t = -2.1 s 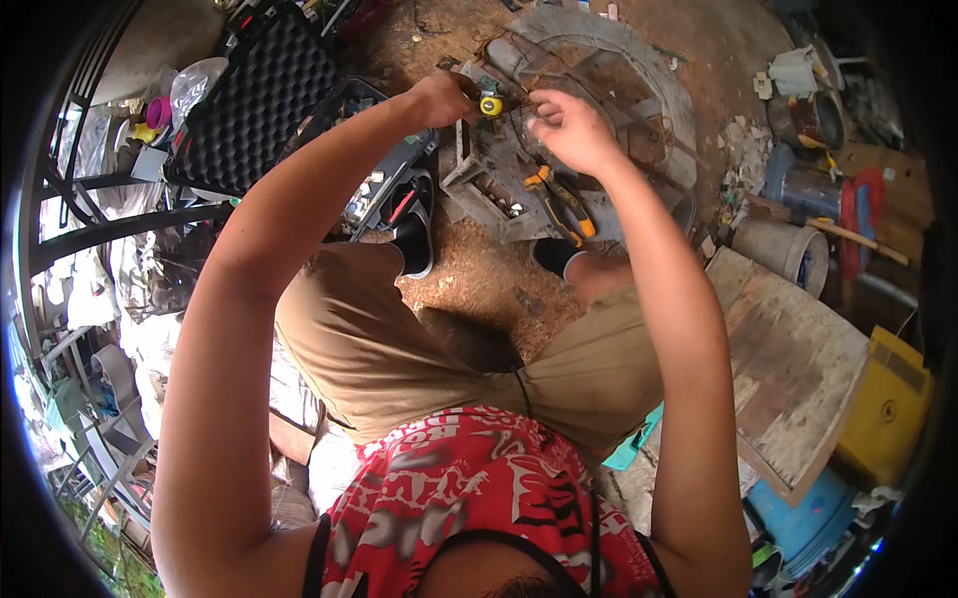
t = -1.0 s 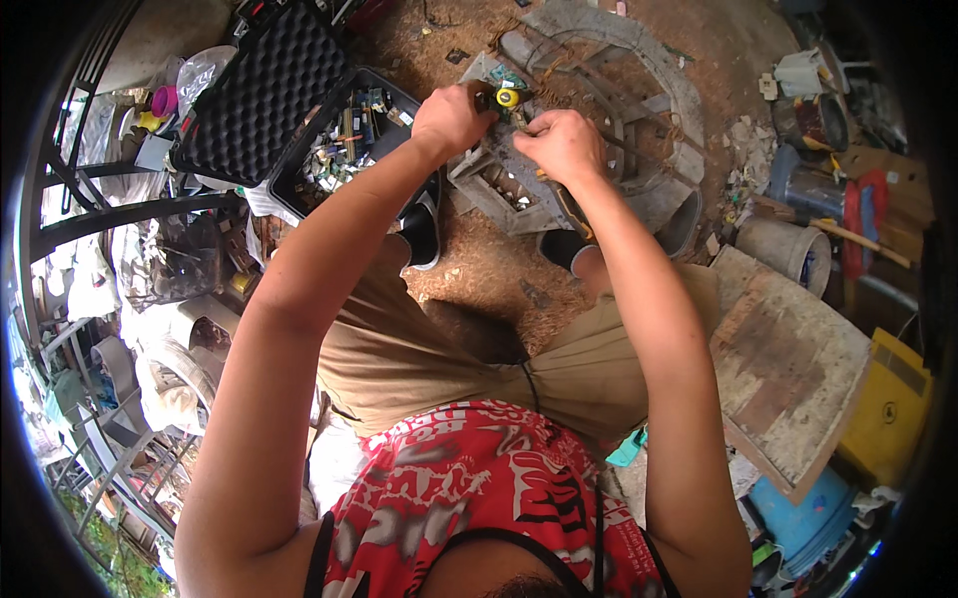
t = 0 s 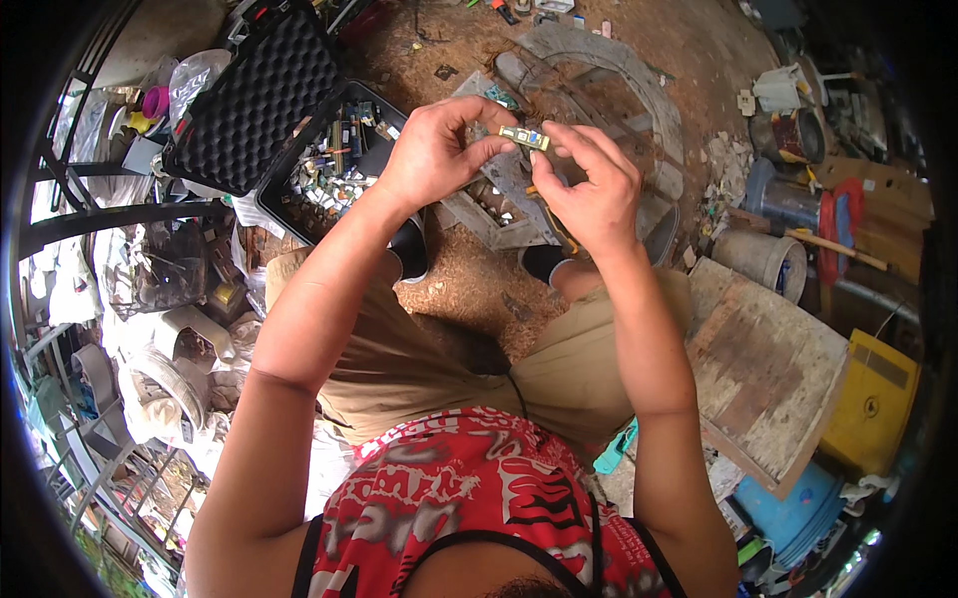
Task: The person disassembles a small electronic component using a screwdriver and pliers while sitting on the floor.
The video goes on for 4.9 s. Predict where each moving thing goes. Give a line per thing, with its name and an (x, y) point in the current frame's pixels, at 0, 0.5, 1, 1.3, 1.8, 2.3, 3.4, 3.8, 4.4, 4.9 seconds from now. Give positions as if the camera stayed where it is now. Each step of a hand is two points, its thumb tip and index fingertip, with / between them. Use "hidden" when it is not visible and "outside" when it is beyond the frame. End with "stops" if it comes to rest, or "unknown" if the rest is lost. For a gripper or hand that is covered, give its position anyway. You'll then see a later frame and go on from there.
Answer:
narrow green circuit board: (524, 138) (524, 135) (527, 136) (527, 138) (525, 142) (407, 167) hidden hidden hidden hidden
rectangular metal-framed circuit module: hidden hidden hidden hidden hidden hidden (515, 144) (500, 148) (526, 158) (650, 189)
small silver metal piece: hidden hidden hidden hidden hidden hidden (514, 154) (535, 152) hidden hidden
left hand: (506, 147)/(500, 125) (510, 141)/(507, 118) (508, 122)/(514, 124) (508, 125)/(516, 131) (512, 131)/(517, 133) (541, 118)/(542, 119) (491, 118)/(545, 93) (491, 116)/(531, 98) (513, 126)/(569, 109) (506, 99)/(558, 103)
right hand: (542, 153)/(551, 128) (542, 152)/(552, 131) (550, 143)/(543, 144) (556, 143)/(541, 148) (544, 151)/(539, 139) (429, 187)/(440, 171) (514, 164)/(529, 138) (540, 158)/(553, 148) (529, 173)/(526, 179) (669, 201)/(666, 212)

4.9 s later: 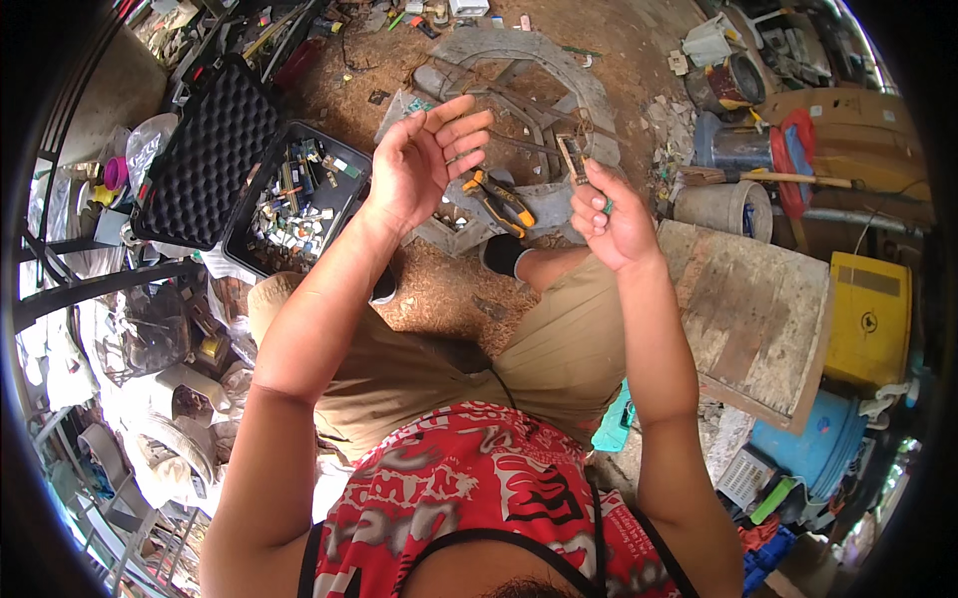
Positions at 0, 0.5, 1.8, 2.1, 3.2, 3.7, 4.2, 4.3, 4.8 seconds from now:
orange and black pliers: (495, 199) (495, 199) (495, 199) (484, 194) (526, 146) (511, 146) (512, 158) (513, 162) (525, 179)
rectangular metal-framed circuit module: (570, 157) (510, 166) (455, 118) (453, 116) (454, 110) (457, 115) (460, 123) (461, 126) (477, 133)
left hand: (417, 108)/(470, 101) (484, 151)/(511, 127) (426, 102)/(459, 81) (423, 102)/(453, 80) (436, 99)/(456, 75) (446, 101)/(463, 80) (458, 113)/(468, 92) (460, 115)/(469, 95) (477, 161)/(491, 121)
right hand: (591, 163)/(592, 175) (535, 165)/(532, 183) (577, 195)/(575, 179) (493, 225)/(505, 184) (594, 171)/(571, 147) (580, 165)/(561, 145) (570, 179)/(565, 166) (557, 184)/(563, 168) (544, 205)/(576, 188)

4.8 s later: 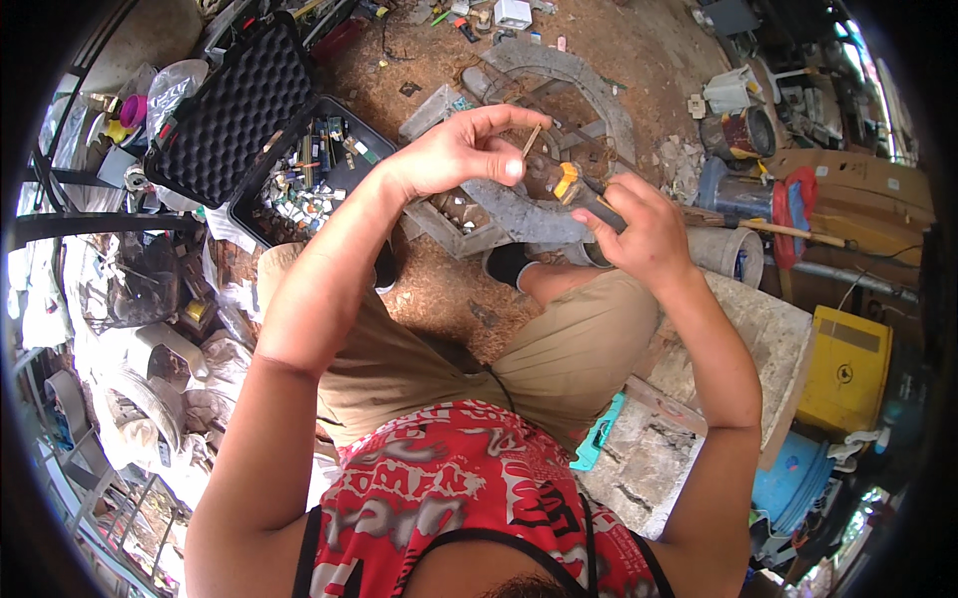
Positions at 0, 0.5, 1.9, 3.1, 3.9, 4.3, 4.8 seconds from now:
orange and black pliers: (581, 193) (585, 217) (591, 176) (694, 159) (574, 181) (542, 213) (535, 210)
rectangular metal-framed circuit module: (530, 142) (527, 166) (527, 172) (512, 134) (502, 97) (497, 96) (513, 104)
left hand: (528, 168)/(543, 133) (519, 203)/(545, 146) (498, 169)/(546, 164) (490, 150)/(536, 107) (500, 119)/(501, 71) (492, 118)/(492, 71) (506, 129)/(513, 78)
right hand: (578, 220)/(609, 210) (580, 241)/(600, 254) (631, 204)/(623, 187) (670, 191)/(664, 182) (579, 231)/(583, 210) (527, 254)/(547, 236) (509, 244)/(536, 231)

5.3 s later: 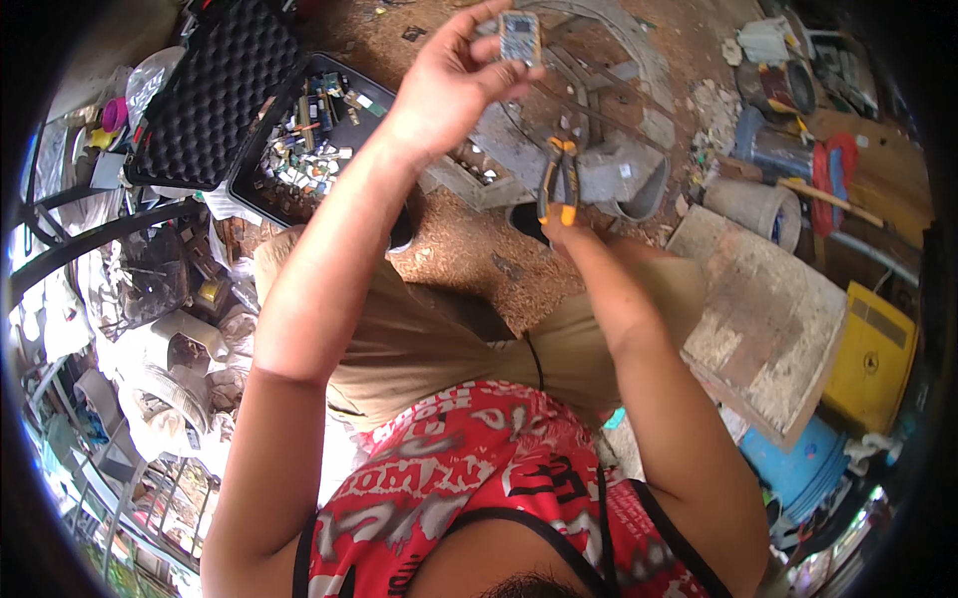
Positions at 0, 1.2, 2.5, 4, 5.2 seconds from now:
yellow and black screwdriver: (480, 72) (480, 72) (480, 72) (652, 104) (622, 105)
rectangular metal-framed circuit module: (519, 39) (552, 73) hidden hidden hidden
small silver metal piece: (624, 170) hidden (595, 153) (505, 118) (501, 129)
left hand: (516, 69)/(508, 10) (549, 110)/(557, 52) (537, 208)/(541, 164) (503, 127)/(501, 114) (498, 141)/(500, 127)
right hand: (545, 217)/(554, 206) (575, 191)/(580, 164) (596, 163)/(592, 147) (667, 97)/(666, 80) (608, 108)/(637, 77)

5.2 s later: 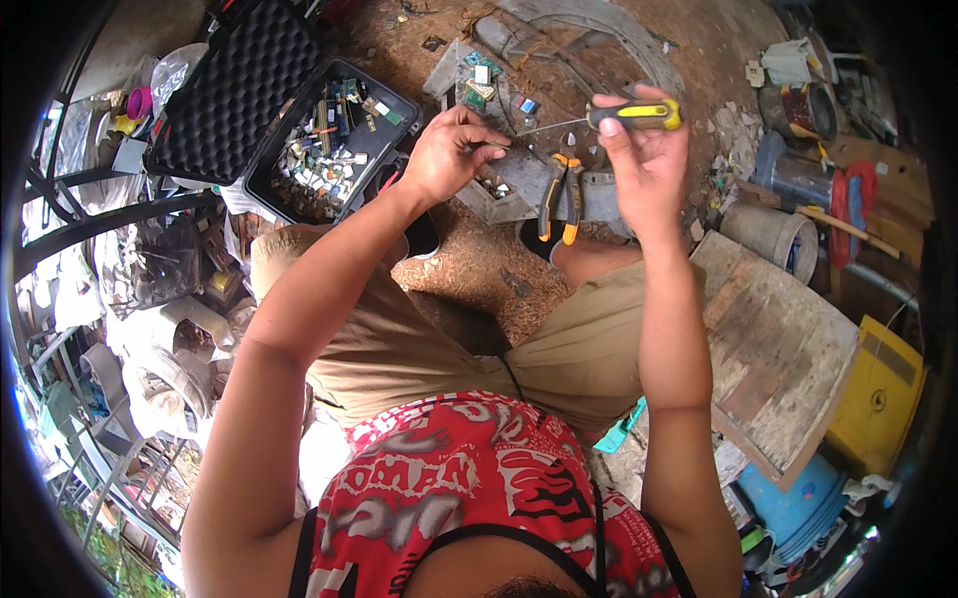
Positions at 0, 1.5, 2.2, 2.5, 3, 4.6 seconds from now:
yellow and black screwdriver: (617, 117) (543, 111) (525, 95) (520, 94) (519, 81) (537, 117)
orange and black pliers: (561, 190) (561, 190) (561, 190) (561, 190) (561, 190) (726, 135)
right hand: (605, 121)/(636, 89) (537, 127)/(546, 66) (530, 114)/(527, 49) (523, 120)/(517, 49) (530, 115)/(599, 25) (691, 195)/(758, 93)

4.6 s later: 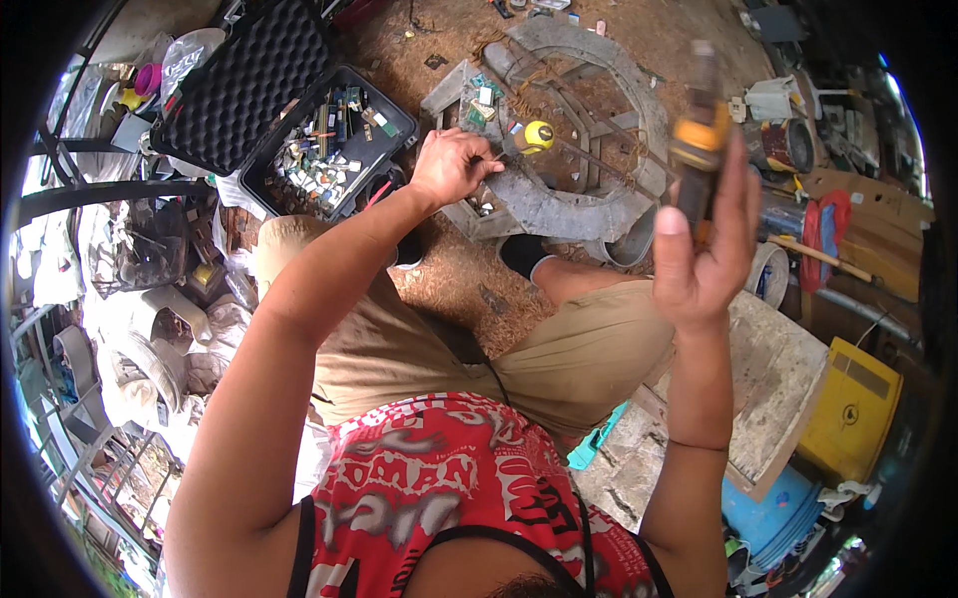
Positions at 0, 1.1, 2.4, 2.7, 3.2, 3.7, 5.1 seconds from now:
yellow and black screwdriver: (531, 139) (551, 137) (595, 183) (588, 189) (583, 180) (591, 178) (592, 166)
orange and black pliers: (698, 157) (538, 193) stops
left hand: (498, 170)/(482, 164) (505, 149)/(485, 141) (519, 78)/(542, 75) (518, 79)/(540, 77) (512, 81)/(534, 82) (515, 79)/(535, 66) (516, 93)/(529, 71)
right hand: (666, 206)/(726, 124) (537, 215)/(556, 178) (607, 222)/(625, 181) (590, 226)/(599, 189) (589, 213)/(606, 171) (599, 211)/(611, 168) (604, 203)/(618, 160)

